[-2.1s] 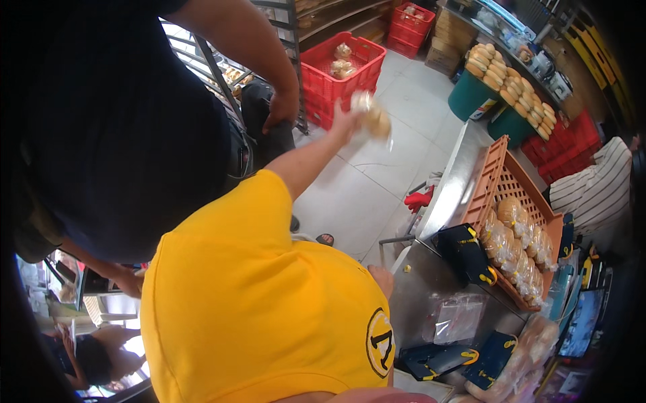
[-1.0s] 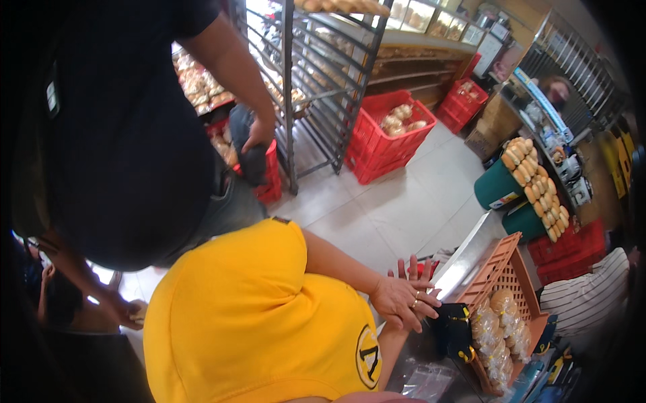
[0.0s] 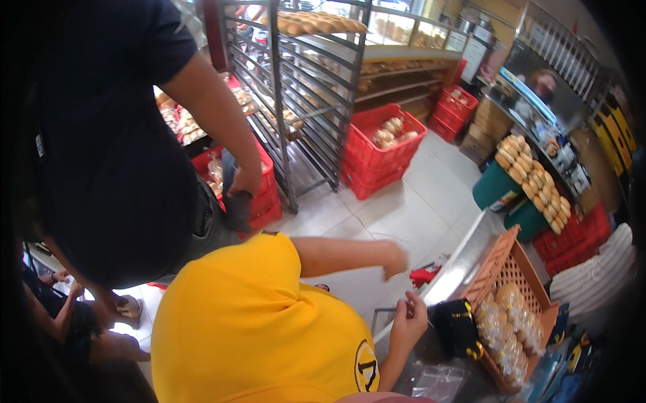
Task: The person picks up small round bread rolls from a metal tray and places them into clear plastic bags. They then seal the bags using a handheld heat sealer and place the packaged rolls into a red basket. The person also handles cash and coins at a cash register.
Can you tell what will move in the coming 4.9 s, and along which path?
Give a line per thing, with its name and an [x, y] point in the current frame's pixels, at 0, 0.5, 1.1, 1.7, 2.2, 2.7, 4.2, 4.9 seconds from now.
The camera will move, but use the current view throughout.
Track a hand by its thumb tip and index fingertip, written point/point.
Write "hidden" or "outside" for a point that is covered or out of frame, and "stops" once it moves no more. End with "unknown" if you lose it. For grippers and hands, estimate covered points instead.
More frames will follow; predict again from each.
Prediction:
metal tray of round rolls: [287, 121] [287, 121] [287, 121] [287, 121] [287, 121] [291, 122] [332, 164] [336, 190]
round bread roll: hidden hidden hidden hidden hidden hidden [323, 193] [330, 224]
left hand: [395, 279]/[412, 270] [319, 257]/[325, 249] [296, 250]/[296, 245] [327, 217]/[330, 209] [302, 166]/[300, 163] [282, 146]/[280, 139] [327, 176]/[323, 176] [314, 157]/[312, 171]
right hand: [404, 304]/[412, 295] [360, 239]/[355, 212] [369, 234]/[369, 226] [387, 243]/[388, 237] [370, 265]/[372, 265] [359, 269]/[359, 270] [344, 199]/[336, 201] [361, 224]/[353, 228]

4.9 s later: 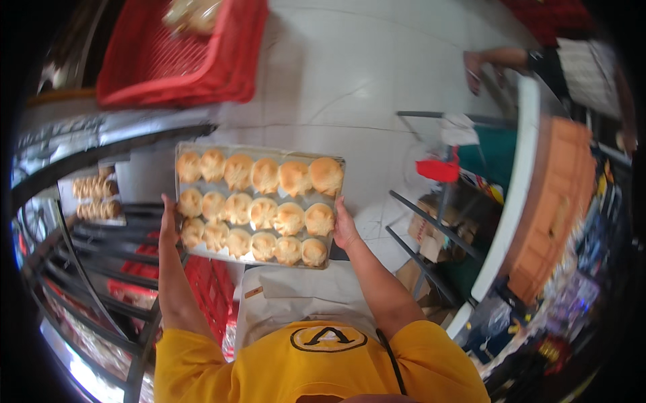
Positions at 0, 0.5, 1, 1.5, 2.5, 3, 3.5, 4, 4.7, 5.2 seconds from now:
metal tray of round rolls: [258, 206] [285, 221] [358, 352] [350, 385] [396, 357] [427, 365] stops
open clear bag with rolls: hidden hidden [437, 364] [437, 364] [455, 387] [439, 391] [429, 386] [424, 387] [426, 381] [425, 396]
round bread roll: [314, 252] [319, 265] [326, 383] outside [362, 362] [412, 375] stops
round bread roll: [288, 250] [287, 260] [318, 361] [312, 393] [380, 353] [424, 363] stops
left hand: [165, 194]/[188, 199] [139, 193]/[167, 184] [320, 323]/[342, 279] [398, 386]/[404, 369] [469, 382]/[471, 377] [451, 384]/[447, 383] [437, 382]/[436, 379] [429, 377]/[430, 375] [416, 374]/[424, 372] [436, 379]/[442, 379]
right hand: [341, 199]/[327, 200] [382, 232]/[355, 220] [379, 380]/[378, 364] [313, 401]/[320, 396] [355, 383]/[363, 373] [413, 384]/[412, 381] [421, 385]/[426, 388] [423, 380]/[437, 383] [429, 373]/[431, 372] [432, 396]/[430, 397]

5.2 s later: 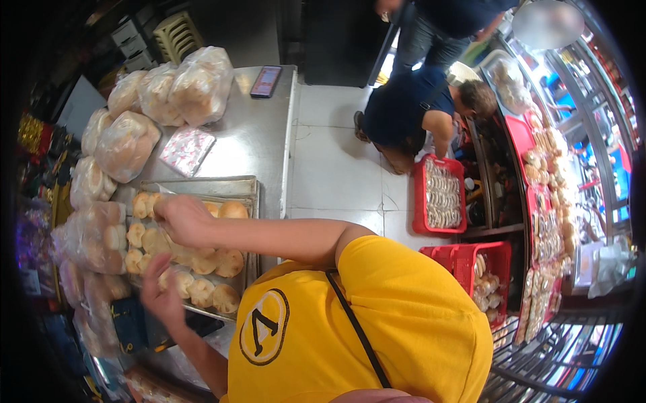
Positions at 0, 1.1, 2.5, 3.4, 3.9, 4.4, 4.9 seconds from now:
open clear bag with rolls: [182, 245] [205, 228] [187, 231] [187, 249] [200, 224] [198, 248] [198, 274]
round bread roll: [225, 299] [225, 299] [225, 299] [180, 280] [187, 273] hidden hidden
round bread roll: [202, 292] [202, 292] [206, 295] [168, 268] [173, 264] hidden hidden
left hand: [170, 266]/[156, 254] [240, 300]/[203, 290] [202, 285]/[198, 282] [176, 270]/[168, 262] [185, 269]/[175, 261] [196, 271]/[187, 267] [188, 277]/[180, 279]
right hand: [165, 231]/[168, 225] [165, 199]/[168, 193] [149, 212]/[150, 213] [160, 243]/[157, 227] [186, 254]/[182, 250] [154, 272]/[147, 273] [162, 255]/[158, 247]

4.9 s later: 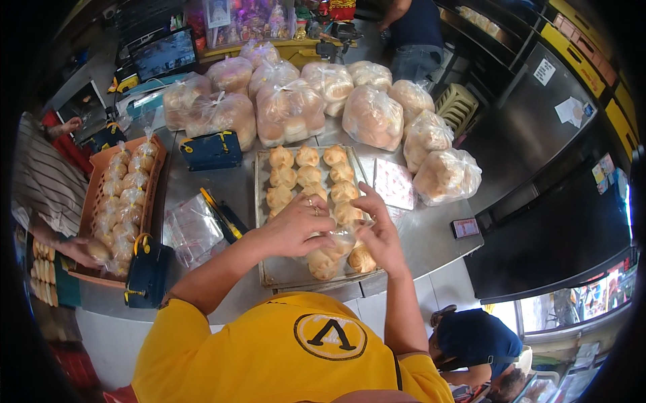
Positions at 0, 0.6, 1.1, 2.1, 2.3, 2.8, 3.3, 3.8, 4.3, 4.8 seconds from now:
open clear bag with rolls: [331, 252] [305, 253] [282, 253] [294, 251] [300, 253] [298, 257] [311, 204] [313, 215] [263, 216] [217, 230]
left hand: [332, 247]/[324, 237] [273, 233]/[270, 223] [272, 241]/[264, 230] [289, 237]/[281, 229] [296, 241]/[288, 233] [304, 243]/[301, 238] [360, 253]/[375, 240] [310, 247]/[292, 189] [250, 232]/[231, 197] [210, 242]/[182, 202]
right hand: [355, 223]/[356, 214] [337, 248]/[348, 247] [315, 240]/[333, 246] [322, 240]/[336, 246] [323, 238]/[338, 244] [299, 263]/[299, 235] [351, 189]/[342, 175] [356, 188]/[338, 179] [297, 178]/[279, 175] [239, 191]/[229, 197]

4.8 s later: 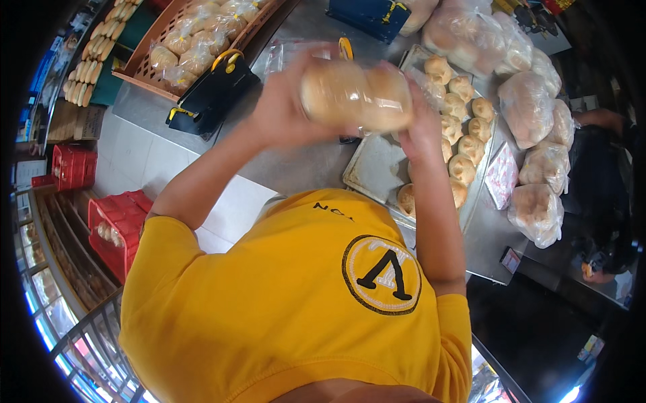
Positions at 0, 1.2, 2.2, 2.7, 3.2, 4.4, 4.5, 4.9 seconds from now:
open clear bag with rolls: [356, 98] [315, 133] [294, 125] stops
blue and yellow bag sealer: [346, 50] [351, 96] [357, 71] [368, 72] hidden [364, 90] stops
empty clear plastic bag: hidden [305, 65] [305, 65] [319, 69] [451, 124] [463, 220] [464, 198] [463, 170]
left hand: [346, 108]/[342, 40] [306, 127]/[298, 117] [300, 78]/[308, 56] [294, 91]/[293, 94] [422, 140]/[432, 125] [476, 178]/[473, 178] [478, 144]/[473, 146] [451, 93]/[446, 91]
right hand: [411, 76]/[388, 71] [368, 135]/[362, 119] [343, 113]/[344, 89] [324, 103]/[343, 71] [443, 135]/[431, 129] [457, 198]/[450, 200] [438, 210]/[437, 205] [492, 239]/[472, 198]

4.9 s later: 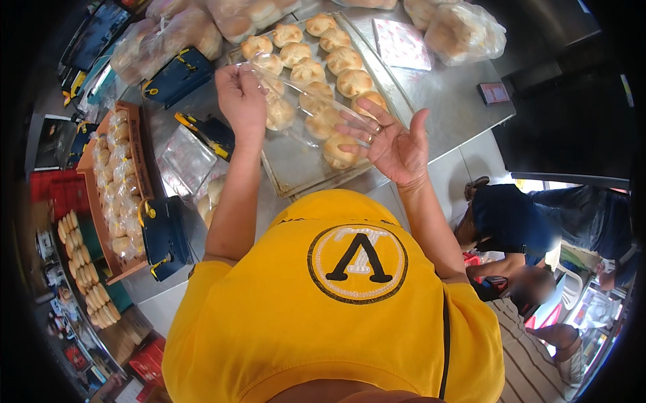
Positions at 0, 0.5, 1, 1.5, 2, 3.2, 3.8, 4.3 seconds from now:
empty clear plastic bag: [301, 106] [316, 105] [379, 142] [344, 132] [346, 135] [400, 125] [426, 102] [370, 124]
left hand: [248, 66]/[246, 70] [229, 65]/[229, 64] [368, 121]/[369, 119] [320, 102]/[321, 95] [343, 94]/[338, 111] [331, 103]/[335, 95] [294, 125]/[290, 102] [285, 82]/[277, 74]
right hand: [418, 110]/[360, 104] [359, 129]/[356, 127] [364, 121]/[373, 92] [364, 120]/[371, 110] [385, 95]/[376, 106] [414, 107]/[398, 130] [468, 123]/[474, 93] [411, 121]/[394, 100]

